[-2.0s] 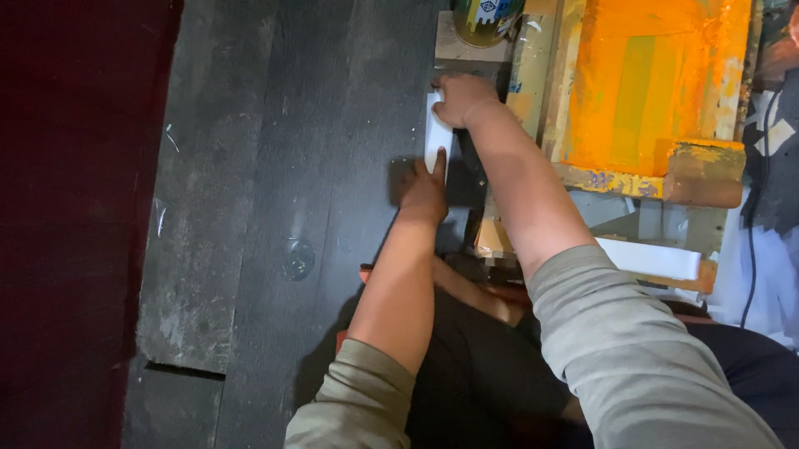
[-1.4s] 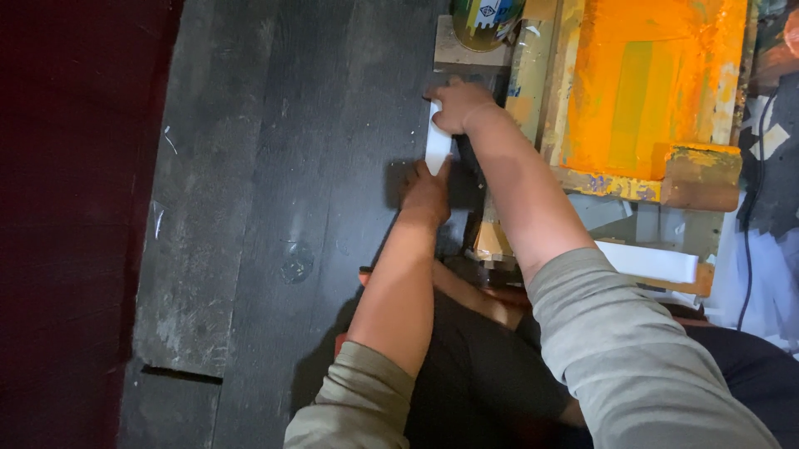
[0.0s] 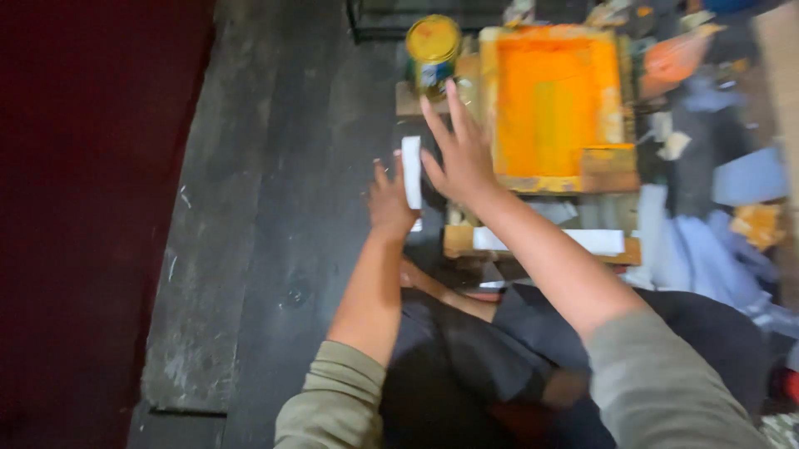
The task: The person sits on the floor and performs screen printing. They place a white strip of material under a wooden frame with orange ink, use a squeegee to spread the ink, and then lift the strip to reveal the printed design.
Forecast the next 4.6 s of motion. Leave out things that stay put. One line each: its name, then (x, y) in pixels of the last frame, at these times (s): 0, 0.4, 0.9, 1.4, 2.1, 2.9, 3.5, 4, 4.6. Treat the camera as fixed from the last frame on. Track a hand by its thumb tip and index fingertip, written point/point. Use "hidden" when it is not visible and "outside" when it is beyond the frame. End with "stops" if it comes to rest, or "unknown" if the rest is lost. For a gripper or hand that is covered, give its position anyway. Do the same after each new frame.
translucent white strip: (549, 241) (549, 241) (549, 241) (549, 241) (561, 245) (563, 245) (567, 244) (568, 243) (577, 237)
left hand: (422, 215)/(397, 153) (521, 211)/(489, 164) (530, 270)/(528, 212) (534, 264)/(524, 230) (532, 260)/(523, 232) (533, 260)/(526, 229) (538, 258)/(527, 231) (541, 255)/(531, 229) (546, 251)/(537, 223)
right hand: (421, 149)/(423, 102) (646, 225)/(720, 157) (571, 264)/(564, 220) (584, 261)/(575, 238) (595, 261)/(583, 240) (597, 262)/(585, 239) (591, 263)/(585, 234) (589, 259)/(586, 237) (594, 249)/(586, 222)

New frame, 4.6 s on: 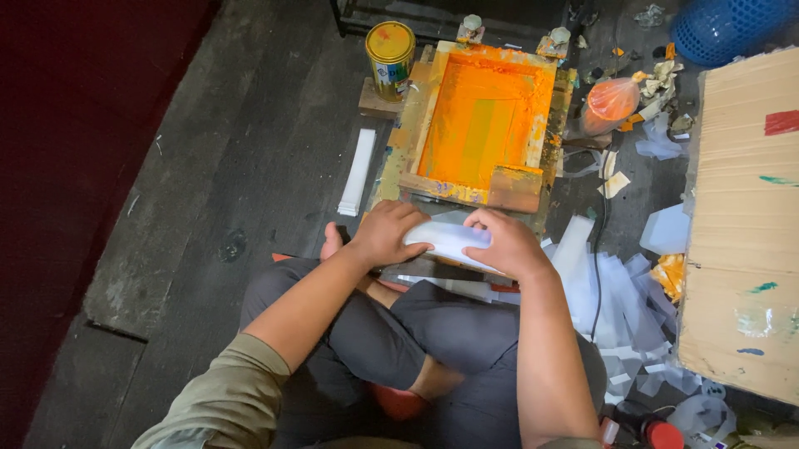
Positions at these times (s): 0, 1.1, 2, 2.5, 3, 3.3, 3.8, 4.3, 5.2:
translucent white strip: (449, 237) (485, 213) (476, 215) (430, 195) (428, 190) (429, 190) (406, 203) (399, 223) (428, 202)
left hand: (430, 247)/(430, 221) (423, 206)/(423, 197) (417, 204)/(420, 199) (382, 176)/(381, 178) (379, 169)/(380, 174) (378, 168)/(381, 171) (420, 207)/(426, 176) (444, 222)/(453, 206) (417, 199)/(419, 210)
right hand: (465, 252)/(467, 228) (467, 218)/(468, 191) (477, 208)/(468, 196) (487, 199)/(479, 185) (487, 200)/(482, 185) (488, 200)/(486, 191) (467, 209)/(464, 199) (444, 225)/(441, 211) (481, 207)/(483, 197)

